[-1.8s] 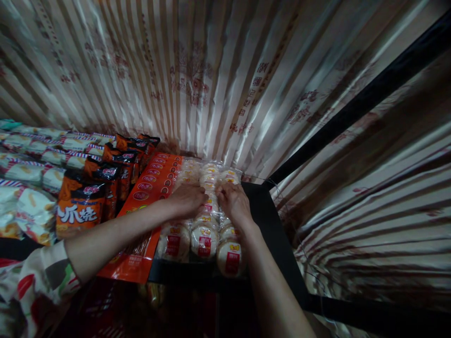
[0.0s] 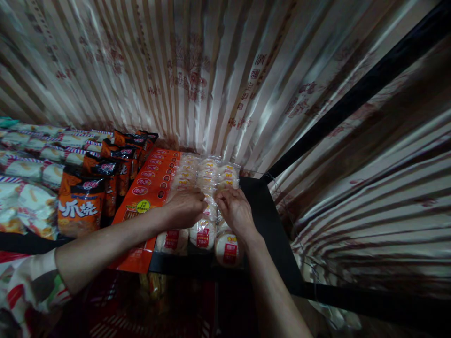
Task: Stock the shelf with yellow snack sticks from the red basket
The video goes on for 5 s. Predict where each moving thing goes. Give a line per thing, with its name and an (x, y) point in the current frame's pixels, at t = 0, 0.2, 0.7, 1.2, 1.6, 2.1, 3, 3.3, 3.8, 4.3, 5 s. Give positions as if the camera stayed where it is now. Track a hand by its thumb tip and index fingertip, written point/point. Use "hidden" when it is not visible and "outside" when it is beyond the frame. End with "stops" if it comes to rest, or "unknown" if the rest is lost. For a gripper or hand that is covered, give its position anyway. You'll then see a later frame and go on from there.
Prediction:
left hand: (205, 214)/(199, 213) (206, 214)/(199, 213) (201, 211)/(199, 214) (201, 208)/(202, 209) (202, 207)/(202, 208) (204, 211)/(204, 212) (193, 257)/(194, 231) (194, 253)/(195, 229) (200, 253)/(201, 230) (208, 222)/(212, 205) (224, 168)/(227, 167)
right hand: (218, 198)/(217, 201) (219, 198)/(217, 202) (219, 199)/(217, 202) (218, 199)/(215, 202) (217, 208)/(216, 209) (218, 211)/(218, 215) (216, 209)/(216, 214) (217, 210)/(217, 215) (219, 205)/(216, 205) (251, 173)/(247, 172) (241, 169)/(241, 170)

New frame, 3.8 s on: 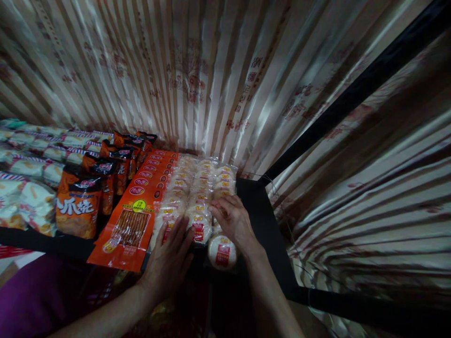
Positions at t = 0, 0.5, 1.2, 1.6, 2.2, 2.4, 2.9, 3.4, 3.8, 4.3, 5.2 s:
left hand: (193, 253)/(195, 230) (202, 222)/(206, 206) (221, 169)/(225, 168) (221, 165)/(221, 166) (221, 161)/(221, 163) (220, 161)/(221, 164) (220, 162)/(220, 164) (219, 162)/(221, 163) (223, 167)/(222, 168) stops
right hand: (213, 206)/(210, 206) (247, 175)/(244, 174) (239, 170)/(239, 172) unknown

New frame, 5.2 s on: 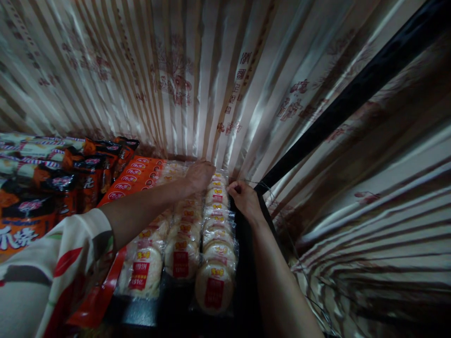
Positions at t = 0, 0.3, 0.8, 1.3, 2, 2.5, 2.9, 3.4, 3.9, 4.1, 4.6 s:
left hand: (212, 175)/(210, 177) (215, 183)/(215, 184) (213, 194)/(215, 196) (215, 195)/(214, 198) (213, 191)/(214, 197) (213, 192)/(213, 195) (212, 192)/(213, 195) (217, 193)/(213, 195) (214, 203)/(216, 203) (212, 201)/(216, 201) (210, 200)/(215, 200)
right hand: (229, 188)/(230, 191) (229, 188)/(230, 191) (231, 190)/(233, 193) (228, 200)/(230, 202) (230, 196)/(228, 197) (230, 199)/(231, 201) (227, 212)/(229, 215) (227, 205)/(229, 210) (227, 206)/(228, 210) (228, 206)/(230, 210) (229, 223)/(232, 227)

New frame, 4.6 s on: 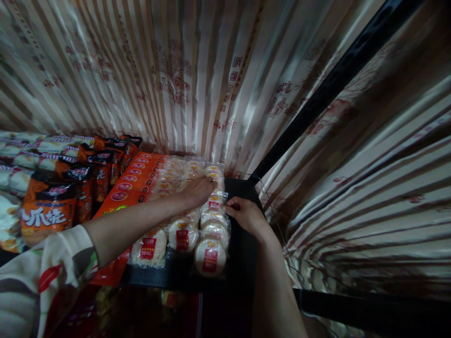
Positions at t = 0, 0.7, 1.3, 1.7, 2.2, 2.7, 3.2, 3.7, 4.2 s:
wrapped round rice cracker: (210, 257) (210, 257) (210, 257) (210, 257) (210, 257) (210, 257) (210, 257) (209, 256) (213, 248)
wrapped round rice cracker: (214, 235) (214, 235) (214, 235) (216, 234) (214, 227) (213, 227) (211, 221) stops
left hand: (207, 189)/(212, 189) (207, 189)/(210, 192) (213, 202)/(212, 206) (212, 201)/(210, 205) (212, 201)/(210, 205) (213, 209)/(211, 206) stops
right hand: (224, 207)/(226, 210) (225, 201)/(226, 206) (225, 206)/(231, 209) (224, 220)/(229, 226) (222, 214)/(225, 218) (223, 215)/(227, 218) (223, 234)/(230, 242) (223, 235)/(227, 242) (226, 226)/(228, 232)

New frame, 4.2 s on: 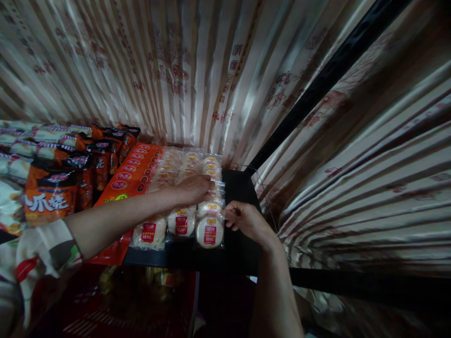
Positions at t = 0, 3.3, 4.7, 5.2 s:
wrapped round rice cracker: (210, 232) (208, 216) stops
left hand: (210, 196)/(208, 194) (219, 243)/(218, 217) (217, 240)/(217, 216) (217, 239)/(216, 215)
right hand: (223, 212)/(224, 218) (230, 171)/(221, 166) (227, 169)/(219, 166) (226, 169)/(219, 167)

